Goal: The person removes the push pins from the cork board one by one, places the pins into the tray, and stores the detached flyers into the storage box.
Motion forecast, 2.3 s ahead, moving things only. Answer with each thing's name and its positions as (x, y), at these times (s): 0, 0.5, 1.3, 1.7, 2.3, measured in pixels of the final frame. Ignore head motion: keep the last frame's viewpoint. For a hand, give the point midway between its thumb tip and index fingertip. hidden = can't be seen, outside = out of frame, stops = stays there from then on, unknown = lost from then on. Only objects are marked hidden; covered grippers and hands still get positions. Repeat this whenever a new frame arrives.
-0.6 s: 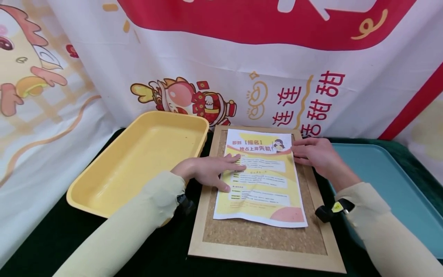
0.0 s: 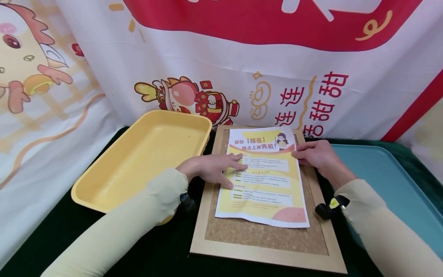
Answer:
yellow and white printed flyer: (262, 175) (263, 168) (263, 161) (255, 147) hidden
left hand: (237, 176) (227, 152) (226, 157) (216, 149) unknown
right hand: (289, 150) (291, 149) (291, 146) (285, 134) unknown

